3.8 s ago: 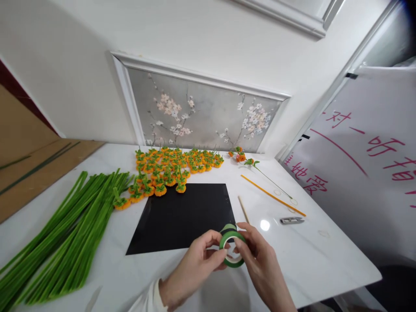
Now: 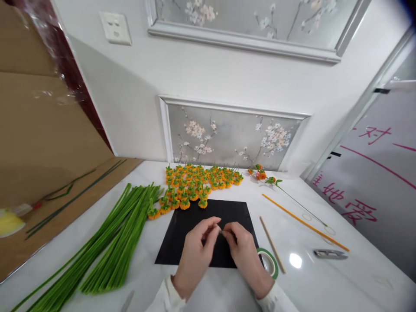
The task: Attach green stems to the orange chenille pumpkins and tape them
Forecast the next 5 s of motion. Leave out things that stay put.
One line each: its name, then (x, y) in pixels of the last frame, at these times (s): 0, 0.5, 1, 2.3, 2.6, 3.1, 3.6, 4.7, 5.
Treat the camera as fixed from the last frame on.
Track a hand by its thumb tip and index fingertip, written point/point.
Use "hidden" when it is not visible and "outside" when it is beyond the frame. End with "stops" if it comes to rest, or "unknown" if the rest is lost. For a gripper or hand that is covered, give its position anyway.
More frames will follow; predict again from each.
green floral tape roll: (266, 263) (266, 263) (266, 263) (266, 263) (266, 263) (266, 263) (266, 263) (263, 272) (263, 271)
orange chenille pumpkin with green stem: (203, 202) (203, 202) (203, 202) (215, 233) (215, 226) (216, 222) (218, 220) (229, 234) (228, 236)
right hand: (226, 232)/(224, 239) (229, 230)/(226, 235) (227, 227)/(221, 224) (229, 229)/(226, 233) (233, 225)/(230, 229) (234, 229)/(231, 234) (234, 229)/(230, 234) (231, 240)/(233, 224) (231, 241)/(232, 224)

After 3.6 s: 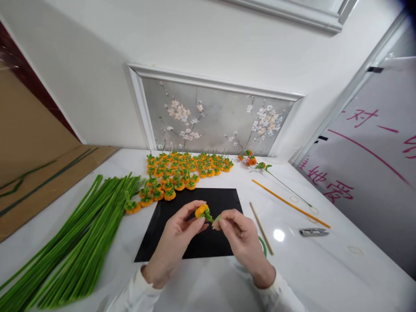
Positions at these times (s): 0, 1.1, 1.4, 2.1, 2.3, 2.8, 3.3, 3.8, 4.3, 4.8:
green floral tape roll: (259, 248) (251, 260) (251, 260) (260, 245) (260, 245) (260, 245) (255, 252) (250, 260) stops
orange chenille pumpkin with green stem: (203, 212) (216, 225) (215, 228) (208, 221) (209, 221) (212, 224) (215, 232) stops
left hand: (204, 216)/(205, 203) (217, 229)/(221, 218) (218, 233)/(220, 220) (211, 224)/(210, 217) (212, 225)/(210, 217) (215, 225)/(214, 217) (217, 231)/(218, 218) (216, 229)/(221, 229) (216, 230)/(218, 226) (215, 227)/(218, 227)
right hand: (221, 221)/(217, 226) (218, 232)/(221, 214) (218, 233)/(220, 214) (219, 227)/(209, 225) (218, 225)/(209, 226) (220, 222)/(214, 225) (221, 223)/(222, 225) (222, 225)/(217, 229) (225, 223)/(220, 223) (222, 222)/(217, 217)

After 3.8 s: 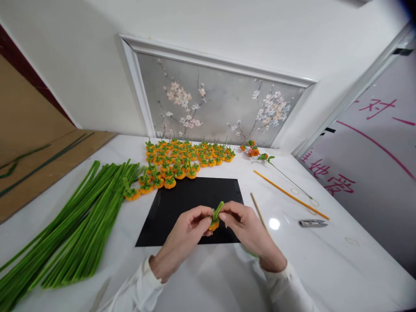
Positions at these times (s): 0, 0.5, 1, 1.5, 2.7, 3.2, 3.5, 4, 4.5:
green floral tape roll: (250, 249) (249, 249) (249, 249) (252, 237) hidden (250, 240) (251, 240) (247, 246) (252, 239)
orange chenille pumpkin with green stem: (214, 222) (214, 221) (214, 221) (207, 211) (196, 220) (193, 207) (199, 205) (212, 218) (210, 214)
left hand: (216, 218)/(221, 218) (216, 219)/(218, 215) (215, 216)/(218, 216) (207, 207)/(209, 206) (195, 214)/(199, 219) (191, 201)/(191, 188) (198, 199)/(201, 196) (213, 214)/(217, 214) (210, 210)/(211, 209)
right hand: (222, 214)/(217, 218) (225, 213)/(220, 213) (223, 212)/(217, 207) (253, 189)/(238, 190) (217, 216)/(210, 217) (228, 206)/(228, 197) (237, 206)/(237, 196) (222, 212)/(221, 215) (237, 209)/(238, 211)

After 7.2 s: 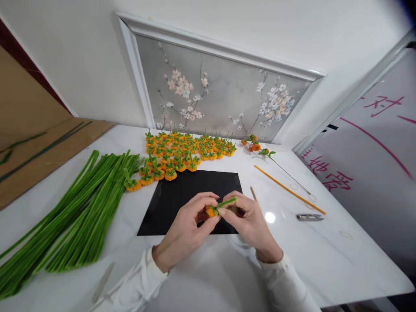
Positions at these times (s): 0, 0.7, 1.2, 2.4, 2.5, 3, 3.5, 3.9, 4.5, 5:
orange chenille pumpkin with green stem: (212, 211) (212, 228) (209, 223) (214, 215) (211, 215) (213, 209) (215, 213) (210, 209) (213, 215) (212, 216)
left hand: (218, 216)/(222, 211) (220, 219)/(218, 231) (220, 230)/(216, 230) (215, 205)/(214, 204) (211, 201)/(214, 205) (220, 216)/(217, 204) (215, 207)/(219, 204) (218, 212)/(219, 210) (212, 206)/(216, 200) (208, 202)/(217, 206)
right hand: (220, 209)/(220, 214) (215, 221)/(217, 225) (218, 220)/(216, 227) (223, 206)/(219, 214) (223, 207)/(218, 216) (226, 205)/(223, 215) (225, 207)/(221, 215) (223, 205)/(219, 213) (221, 210)/(215, 214) (220, 210)/(218, 219)

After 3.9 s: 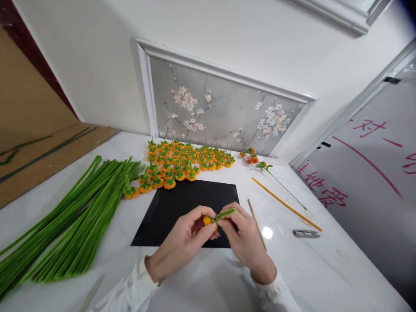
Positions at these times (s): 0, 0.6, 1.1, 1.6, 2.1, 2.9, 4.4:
orange chenille pumpkin with green stem: (209, 220) (211, 226) (210, 227) (212, 224) (209, 231) (212, 226) (207, 206)
left hand: (217, 224)/(217, 221) (211, 217)/(216, 211) (208, 213)/(216, 217) (216, 220)/(217, 222) (211, 217)/(214, 226) (215, 215)/(217, 220) (213, 206)/(212, 198)
right hand: (222, 217)/(218, 225) (219, 222)/(214, 226) (219, 222)/(217, 230) (222, 218)/(217, 225) (218, 223)/(218, 229) (221, 219)/(217, 226) (216, 201)/(215, 210)

